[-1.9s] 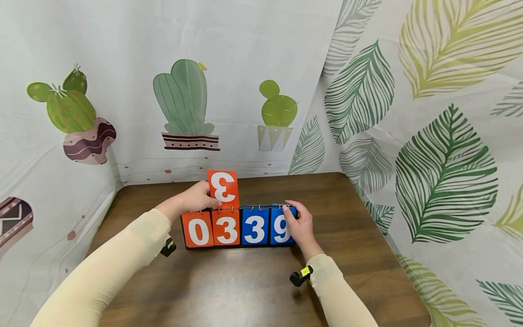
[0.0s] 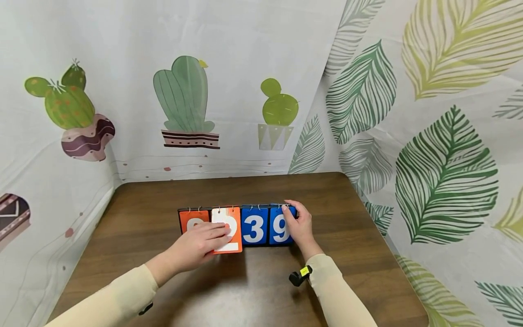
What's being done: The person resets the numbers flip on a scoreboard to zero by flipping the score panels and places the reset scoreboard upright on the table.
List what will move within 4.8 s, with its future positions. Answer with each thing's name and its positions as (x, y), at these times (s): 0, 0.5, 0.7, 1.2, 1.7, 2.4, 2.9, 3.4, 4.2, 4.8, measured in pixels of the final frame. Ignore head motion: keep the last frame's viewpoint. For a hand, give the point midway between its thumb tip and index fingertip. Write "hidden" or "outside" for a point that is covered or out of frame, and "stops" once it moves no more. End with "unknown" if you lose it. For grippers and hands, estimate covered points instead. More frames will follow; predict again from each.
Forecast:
left hand: (221, 245) (219, 254) (219, 253) (227, 233) (226, 194) (233, 205) (232, 206) (230, 204) (227, 199) (222, 193)

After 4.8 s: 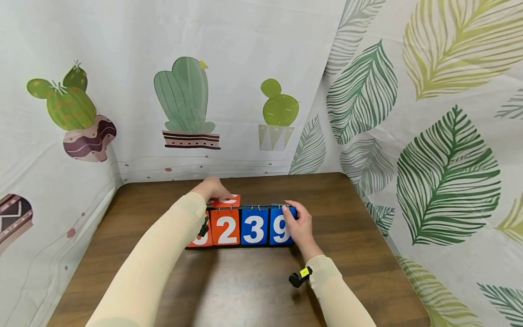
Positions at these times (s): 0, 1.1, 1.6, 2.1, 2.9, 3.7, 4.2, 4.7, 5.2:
orange number card (1 front, 2 back): (227, 201) (229, 185) (227, 185) (223, 189) (222, 192) (220, 215) (224, 221) (225, 229) (225, 232)
left hand: (223, 194) (219, 173) (219, 174) (216, 184) (219, 201) (219, 216) (229, 229) (228, 244) (226, 254)

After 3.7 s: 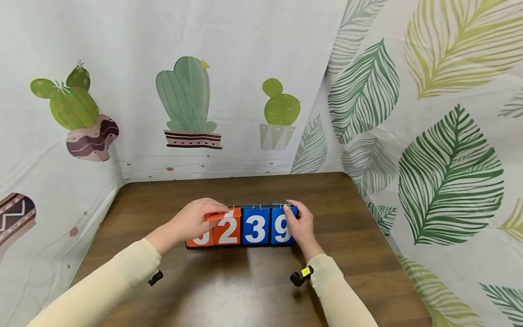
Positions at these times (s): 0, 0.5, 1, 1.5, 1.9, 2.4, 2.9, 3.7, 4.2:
orange number card (1 front, 2 back): (221, 214) (226, 220) (226, 228) stops
left hand: (221, 215) (230, 228) (229, 244) (228, 253) (228, 249) (226, 247) (223, 245) (237, 213) (233, 191)

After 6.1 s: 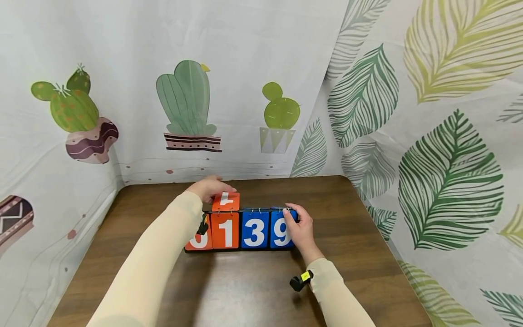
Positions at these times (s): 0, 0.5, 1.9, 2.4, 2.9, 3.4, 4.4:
orange number card (0 front, 1 back): (226, 201) (224, 190) (223, 207) (224, 222) (225, 235) (226, 237) (226, 231)
left hand: (223, 183) (217, 169) (216, 214) (217, 226) (218, 241) (218, 251) (215, 240)

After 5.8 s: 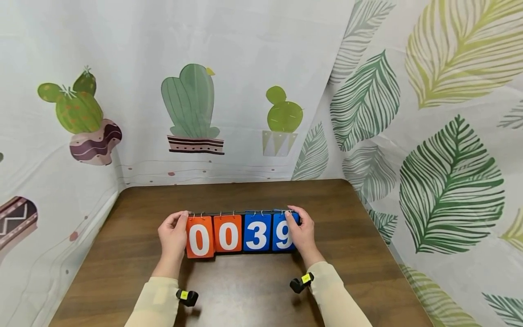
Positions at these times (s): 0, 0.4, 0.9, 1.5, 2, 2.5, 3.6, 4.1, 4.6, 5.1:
right hand: (282, 209) (282, 209) (281, 209) (281, 210) (280, 210) (267, 198) (239, 209) (238, 212) (240, 206) (243, 200)

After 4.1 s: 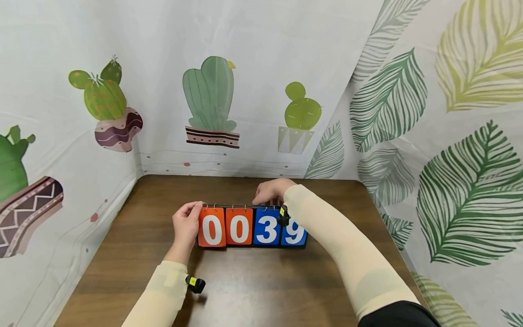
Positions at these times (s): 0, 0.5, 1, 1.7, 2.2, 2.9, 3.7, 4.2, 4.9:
blue number card (3 on back): hidden hidden (272, 199) (273, 196) (270, 199) (272, 199) (272, 195) (271, 197) (272, 186)
right hand: (250, 207) (253, 201) (255, 195) (267, 187) (262, 197) (262, 198) (265, 189) (264, 193) (269, 171)

